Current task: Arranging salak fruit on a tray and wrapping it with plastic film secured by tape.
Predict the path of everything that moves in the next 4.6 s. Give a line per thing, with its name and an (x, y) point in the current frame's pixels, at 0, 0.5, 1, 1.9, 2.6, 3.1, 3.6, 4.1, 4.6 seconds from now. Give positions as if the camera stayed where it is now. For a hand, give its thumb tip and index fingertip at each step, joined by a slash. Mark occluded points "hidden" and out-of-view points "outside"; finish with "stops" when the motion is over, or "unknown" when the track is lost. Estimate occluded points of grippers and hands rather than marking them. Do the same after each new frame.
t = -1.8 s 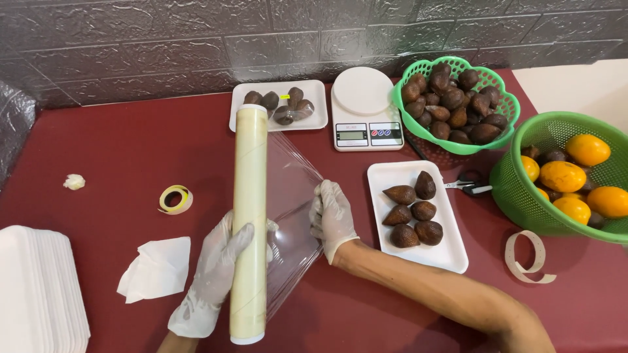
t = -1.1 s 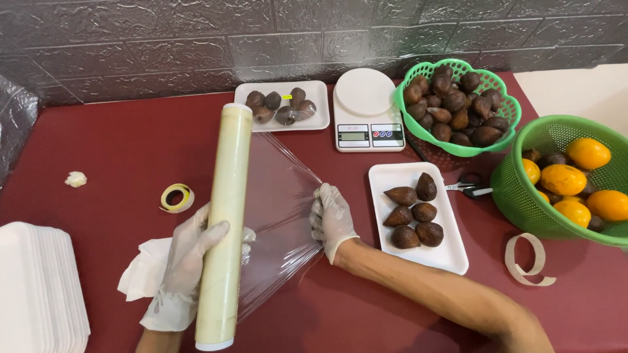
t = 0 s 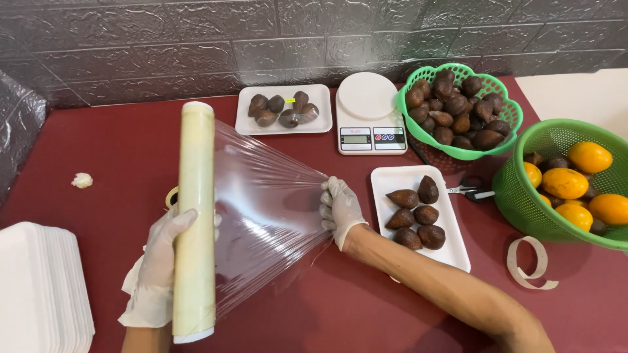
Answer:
roll of clear plastic film: (195, 222) (153, 226) (191, 211) (346, 176) (261, 218) (251, 233) (248, 232) (246, 234) (243, 235)
left hand: (194, 214)/(211, 203) (143, 215)/(176, 200) (193, 191)/(209, 202) (363, 157)/(357, 165) (270, 208)/(266, 203) (268, 221)/(253, 209) (253, 224)/(229, 202) (241, 234)/(242, 198) (266, 239)/(238, 200)
right hand: (332, 180)/(327, 189) (321, 184)/(314, 185) (373, 138)/(357, 131) (430, 100)/(409, 93) (339, 142)/(342, 116) (338, 252)/(332, 173) (349, 250)/(334, 166) (351, 248)/(334, 164) (364, 290)/(325, 200)

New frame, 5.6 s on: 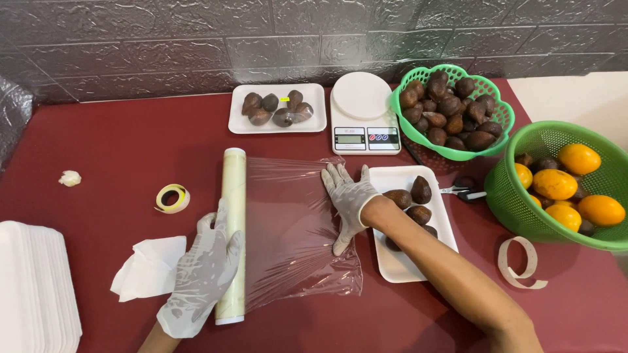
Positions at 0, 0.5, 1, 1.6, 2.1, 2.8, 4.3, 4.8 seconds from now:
roll of clear plastic film: (233, 235) (215, 236) (207, 236) (210, 236) stops
white foam tray with six salak fruits: (411, 223) (411, 223) (411, 223) (411, 223) (411, 223) (411, 223) (302, 223) (303, 222)
left hand: (237, 237)/(222, 204) (197, 243)/(213, 214) (203, 235)/(187, 219) (212, 236)/(194, 212) (256, 223)/(241, 193) (380, 219)/(373, 228) (261, 223)/(262, 225) (266, 225)/(262, 231)
right hand: (337, 258)/(323, 171) (337, 258)/(322, 170) (336, 258)/(323, 170) (339, 254)/(325, 167) (406, 171)/(403, 165) (449, 218)/(448, 214) (338, 222)/(343, 224) (339, 219)/(343, 222)

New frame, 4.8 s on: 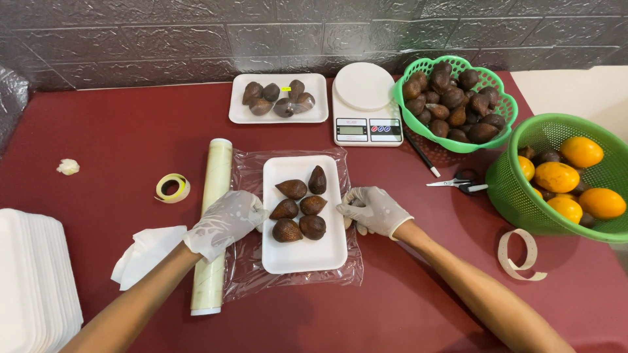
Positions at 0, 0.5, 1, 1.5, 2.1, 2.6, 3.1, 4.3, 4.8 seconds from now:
roll of clear plastic film: (214, 226) (214, 226) (213, 227) (209, 226) (190, 224) (168, 227) (150, 227) (262, 190) (351, 202)
left hand: (266, 216)/(262, 222) (240, 190)/(233, 179) (234, 204)/(202, 179) (223, 202)/(200, 184) (217, 201)/(192, 192) (200, 197)/(186, 202) (178, 195)/(170, 197) (278, 144)/(257, 144) (368, 170)/(338, 162)
right hand: (340, 211)/(344, 214) (312, 218)/(310, 172) (282, 249)/(263, 201) (279, 247)/(266, 204) (278, 246)/(269, 205) (279, 246)/(274, 207) (277, 246)/(273, 206) (274, 213)/(270, 174) (353, 156)/(327, 182)

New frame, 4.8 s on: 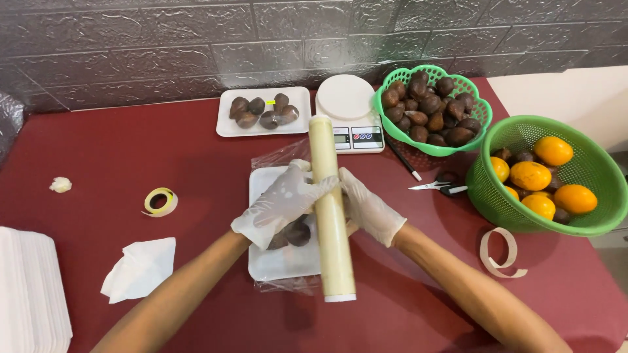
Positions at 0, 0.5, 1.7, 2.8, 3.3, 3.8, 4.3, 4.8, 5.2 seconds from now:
roll of clear plastic film: (331, 208) (340, 214) (348, 217) (345, 218) (345, 219) (347, 218) (347, 219) (346, 223) (342, 240)
white foam tray with six salak fruits: (289, 222) (289, 222) (289, 222) (289, 222) (289, 222) (289, 222) (292, 221) (292, 225) (288, 244)
left hand: (346, 177)/(320, 170) (245, 155)/(237, 151) (262, 167)/(271, 166) (276, 302)/(280, 290) (291, 305)/(287, 280) (337, 323)/(334, 276) (244, 237)/(241, 261) (252, 257)/(256, 260) (246, 275)/(249, 279)
right hand: (333, 164)/(311, 190) (323, 201)/(329, 207) (334, 207)/(341, 170) (336, 212)/(336, 173) (337, 212)/(337, 172) (339, 216)/(340, 172) (338, 215)/(339, 171) (337, 220)/(337, 174) (334, 237)/(328, 189)

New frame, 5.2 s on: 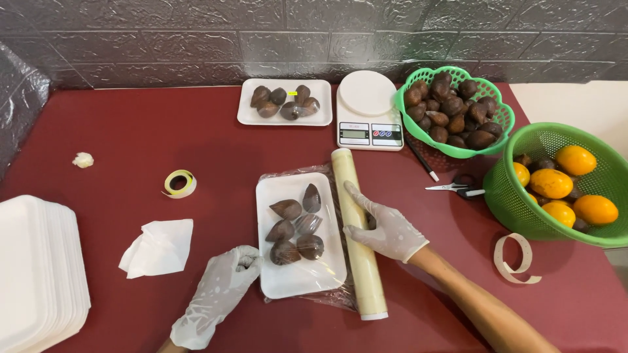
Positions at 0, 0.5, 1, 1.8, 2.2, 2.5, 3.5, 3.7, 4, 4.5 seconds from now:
left hand: (259, 261)/(262, 265) (258, 265)/(255, 276) (312, 158)/(321, 163) (332, 145)/(337, 167) (342, 196)/(342, 192) (332, 204)/(330, 197) (356, 341)/(362, 274) (345, 346)/(364, 283) (344, 352)/(360, 287) (268, 220)/(264, 231)
right hand: (350, 229)/(346, 182) (353, 230)/(350, 183) (353, 234)/(357, 190) (354, 235)/(356, 192) (352, 233)/(355, 190) (351, 234)/(354, 192) (357, 227)/(355, 187) (356, 227)/(355, 187) (352, 228)/(356, 187) (352, 237)/(375, 184)

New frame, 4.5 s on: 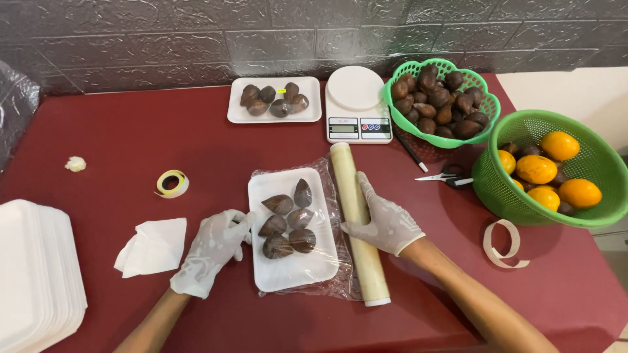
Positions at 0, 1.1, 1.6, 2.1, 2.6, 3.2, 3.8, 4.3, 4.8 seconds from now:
roll of clear plastic film: (358, 223) (290, 170) (280, 174) (292, 169) stops
white foam tray with six salak fruits: (291, 229) (312, 234) stops
black-handled scissors: (446, 176) (446, 176) (446, 176) (446, 176) (434, 180) (426, 184) (395, 165) (384, 156) (385, 156)
left hand: (258, 214)/(255, 226) (317, 267)/(336, 273) (257, 186)/(253, 159) (264, 171)/(260, 163) stops
right hand: (341, 228)/(362, 175) (302, 175)/(281, 159) (315, 167)/(315, 146) (433, 163)/(414, 155) (445, 180)/(436, 171) (436, 196)/(427, 177) (406, 178)/(393, 153) (400, 153)/(381, 152) (400, 153)/(384, 152)

